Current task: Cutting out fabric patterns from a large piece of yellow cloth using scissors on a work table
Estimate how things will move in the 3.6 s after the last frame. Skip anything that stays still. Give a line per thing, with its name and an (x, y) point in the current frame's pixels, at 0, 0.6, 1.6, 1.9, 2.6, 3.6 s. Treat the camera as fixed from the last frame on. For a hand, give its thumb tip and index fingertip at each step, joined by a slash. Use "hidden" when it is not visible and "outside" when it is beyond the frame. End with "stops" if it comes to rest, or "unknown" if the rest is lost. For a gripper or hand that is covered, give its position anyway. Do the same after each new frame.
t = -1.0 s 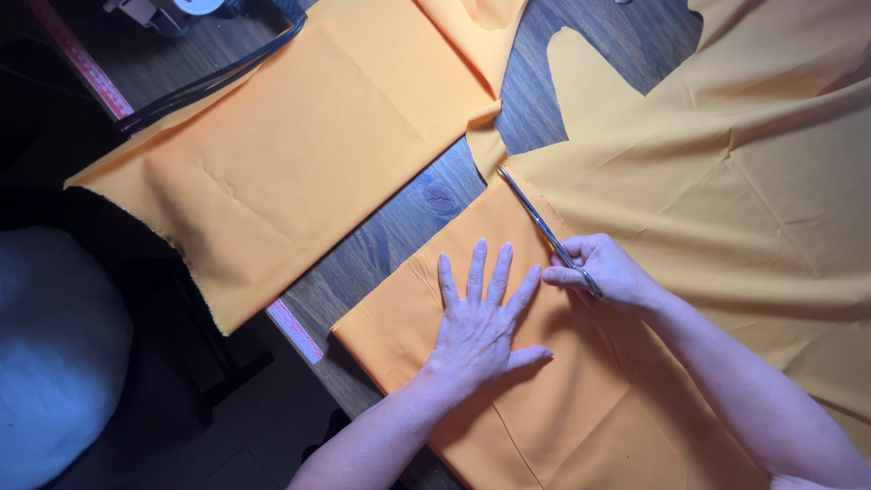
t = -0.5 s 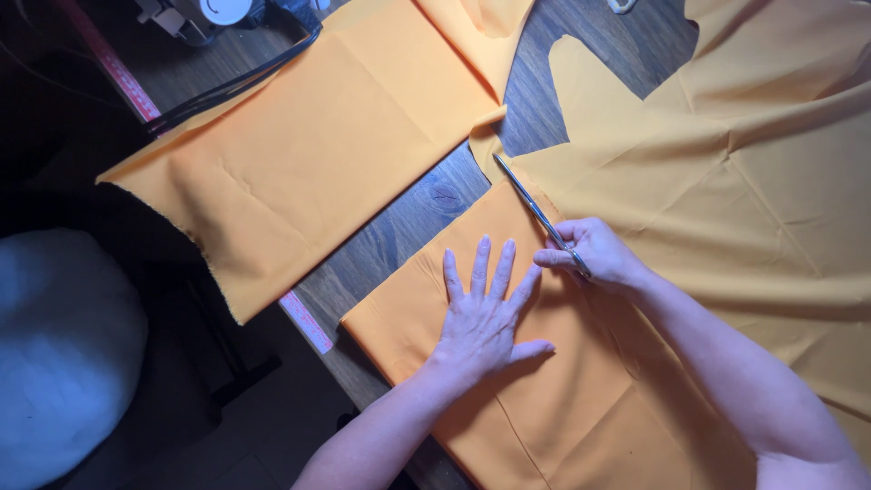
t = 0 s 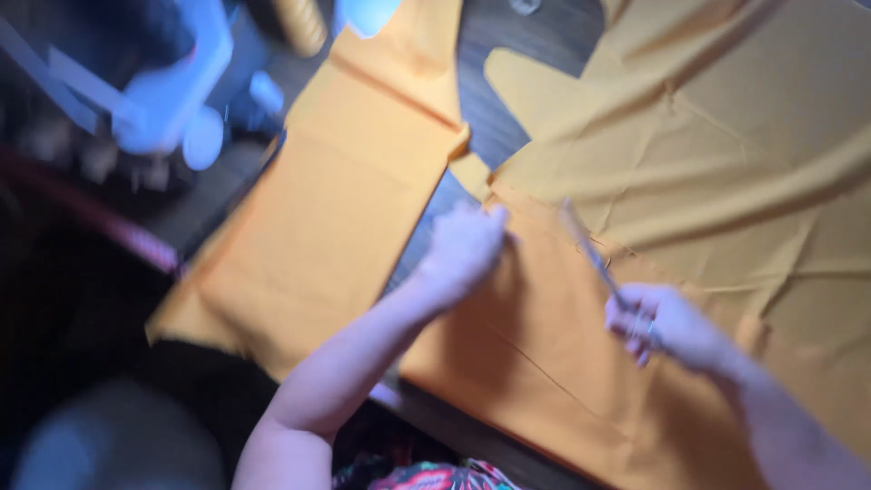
metal scissors: (608, 282) (465, 277) (474, 239) (470, 241) (520, 383) outside
small yellow fabric scrap: (471, 173) (493, 179) (483, 184) (480, 180) hidden (497, 178)
left hand: (505, 237)/(491, 226) (496, 197)/(495, 179) (481, 197)/(495, 171) (484, 196)/(499, 174) (508, 183)/(524, 170) (647, 176)/(667, 163)
right hand: (606, 321)/(616, 325) (448, 284)/(436, 300) (456, 236)/(450, 265) (450, 239)/(447, 266) (470, 397)/(485, 405) outside

